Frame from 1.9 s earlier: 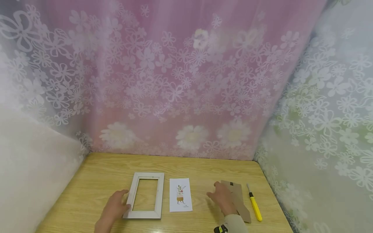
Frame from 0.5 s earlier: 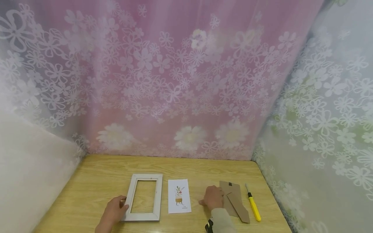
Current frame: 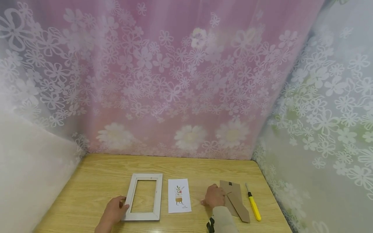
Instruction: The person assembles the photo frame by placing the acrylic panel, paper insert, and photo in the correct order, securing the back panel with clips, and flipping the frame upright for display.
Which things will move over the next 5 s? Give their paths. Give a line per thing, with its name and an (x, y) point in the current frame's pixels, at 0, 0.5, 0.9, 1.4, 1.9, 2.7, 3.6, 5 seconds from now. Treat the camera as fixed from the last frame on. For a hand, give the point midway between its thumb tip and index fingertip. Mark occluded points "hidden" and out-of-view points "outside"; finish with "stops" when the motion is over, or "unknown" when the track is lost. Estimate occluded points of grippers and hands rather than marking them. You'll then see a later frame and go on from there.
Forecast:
clear acrylic panel: (206, 196) (206, 196) (207, 197) (207, 197) (208, 197) (206, 196) (192, 195) (172, 195)
right hand: (212, 197) (211, 195) (210, 196) (214, 194) (222, 189) (221, 185) (205, 188) (184, 187)

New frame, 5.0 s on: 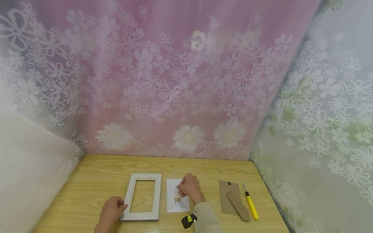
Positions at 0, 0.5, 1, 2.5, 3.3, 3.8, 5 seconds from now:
clear acrylic panel: (171, 195) (167, 195) (165, 195) (155, 195) (149, 196) (147, 195) (144, 196)
right hand: (183, 186) (179, 187) (176, 187) (166, 188) (161, 190) (160, 188) (157, 189)

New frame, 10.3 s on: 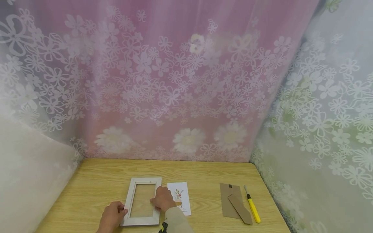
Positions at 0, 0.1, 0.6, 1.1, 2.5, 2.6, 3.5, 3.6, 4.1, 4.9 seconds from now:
right hand: (158, 201) (158, 201) (157, 203) (157, 203) (173, 200) (173, 200) (172, 200) (172, 199) (173, 203) (175, 202)

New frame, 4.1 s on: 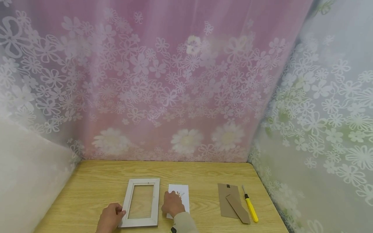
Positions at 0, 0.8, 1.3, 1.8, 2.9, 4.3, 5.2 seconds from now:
white paper with deer picture: (178, 201) (181, 202) (182, 206) (181, 205) (168, 205) (156, 196) (152, 196)
right hand: (171, 203) (173, 203) (174, 202) (175, 198) (172, 192) (162, 184) (157, 186)

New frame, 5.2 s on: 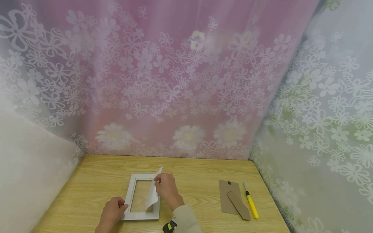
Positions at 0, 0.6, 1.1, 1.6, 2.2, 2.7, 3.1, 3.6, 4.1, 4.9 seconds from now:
white paper with deer picture: (154, 191) (150, 191) (150, 193) (149, 194) (148, 194) (146, 194) stops
right hand: (159, 181) (157, 182) (157, 184) (157, 186) (159, 189) (159, 193) (158, 193) stops

